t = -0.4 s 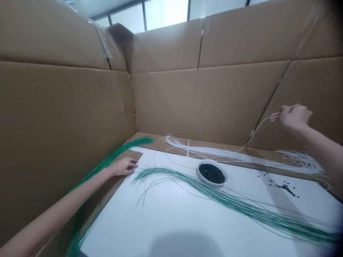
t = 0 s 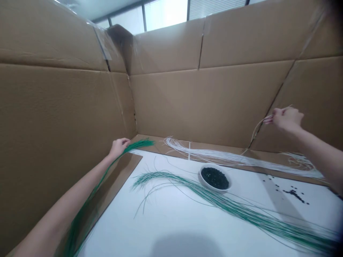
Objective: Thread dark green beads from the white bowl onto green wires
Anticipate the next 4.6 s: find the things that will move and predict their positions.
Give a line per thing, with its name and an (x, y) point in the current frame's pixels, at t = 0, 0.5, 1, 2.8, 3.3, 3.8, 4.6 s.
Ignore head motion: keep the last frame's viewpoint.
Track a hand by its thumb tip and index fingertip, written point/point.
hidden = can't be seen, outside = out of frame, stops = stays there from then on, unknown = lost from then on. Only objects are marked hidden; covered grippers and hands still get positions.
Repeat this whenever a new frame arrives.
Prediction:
thin white strand: (256, 128) (249, 129) (235, 142) (286, 168) (297, 183) (209, 149) (158, 190)
single green wire: hidden hidden (196, 151) (222, 161) (239, 172) (197, 148) (209, 235)
left hand: (130, 142)/(131, 142) (137, 144)/(137, 145) (224, 123)/(223, 114) (130, 156)/(129, 158) (143, 154)/(140, 158) unknown
right hand: (276, 114)/(269, 120) (263, 108)/(258, 115) (221, 112)/(220, 119) unknown

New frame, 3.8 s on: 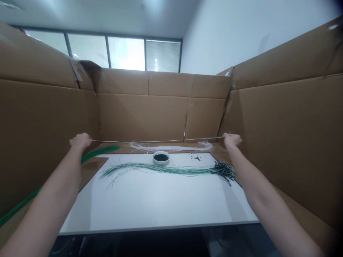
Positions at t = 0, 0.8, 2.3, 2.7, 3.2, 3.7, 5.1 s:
thin white strand: (156, 141) (124, 155) (121, 156) (121, 155) (116, 157) (119, 157) (120, 158)
single green wire: (150, 141) (150, 169) (144, 175) (144, 175) (143, 180) (147, 180) (145, 194)
right hand: (224, 135)/(226, 135) (157, 138)/(156, 143) (163, 150)/(163, 151) (163, 150)/(163, 151) (163, 161)/(161, 161) (163, 160)/(160, 160) (165, 165)/(165, 163)

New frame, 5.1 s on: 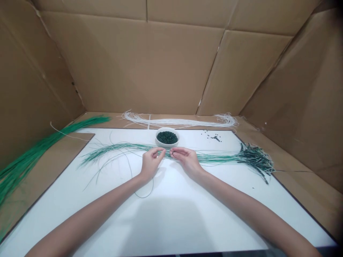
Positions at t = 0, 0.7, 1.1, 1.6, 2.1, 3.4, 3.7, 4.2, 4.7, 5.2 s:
thin white strand: (99, 143) (102, 144) (103, 145) stops
left hand: (165, 151)/(164, 152) (168, 154)/(168, 155) (169, 155)/(169, 156) (169, 155)/(169, 156) (169, 156)/(170, 156) stops

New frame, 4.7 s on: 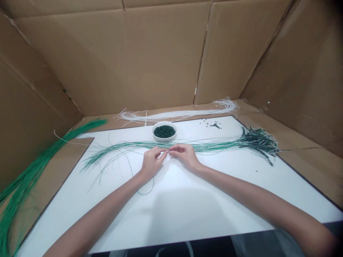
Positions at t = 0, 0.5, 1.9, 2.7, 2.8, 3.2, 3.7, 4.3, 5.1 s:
left hand: (167, 152)/(168, 151) (167, 152)/(169, 149) (164, 148)/(165, 150) (161, 146)/(163, 148) (162, 146)/(163, 148) (162, 146)/(163, 148) (161, 146)/(162, 148) (164, 148)/(165, 148) (165, 149)/(167, 149)
right hand: (169, 153)/(170, 149) (170, 151)/(170, 149) (173, 148)/(172, 145) (164, 128)/(162, 125) (164, 129)/(163, 126) (163, 132)/(166, 131) (164, 129)/(165, 129) (171, 150)/(172, 147) (171, 151)/(172, 148)

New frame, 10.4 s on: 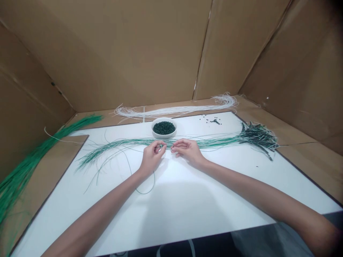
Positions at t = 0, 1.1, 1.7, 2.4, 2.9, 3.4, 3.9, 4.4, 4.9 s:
left hand: (165, 146)/(165, 146) (167, 148)/(167, 148) (167, 147)/(167, 147) (168, 148)/(168, 148) (168, 148)/(168, 148) (167, 148)/(167, 148) (167, 149)/(167, 149) (168, 150)/(168, 149) (170, 152)/(170, 150)

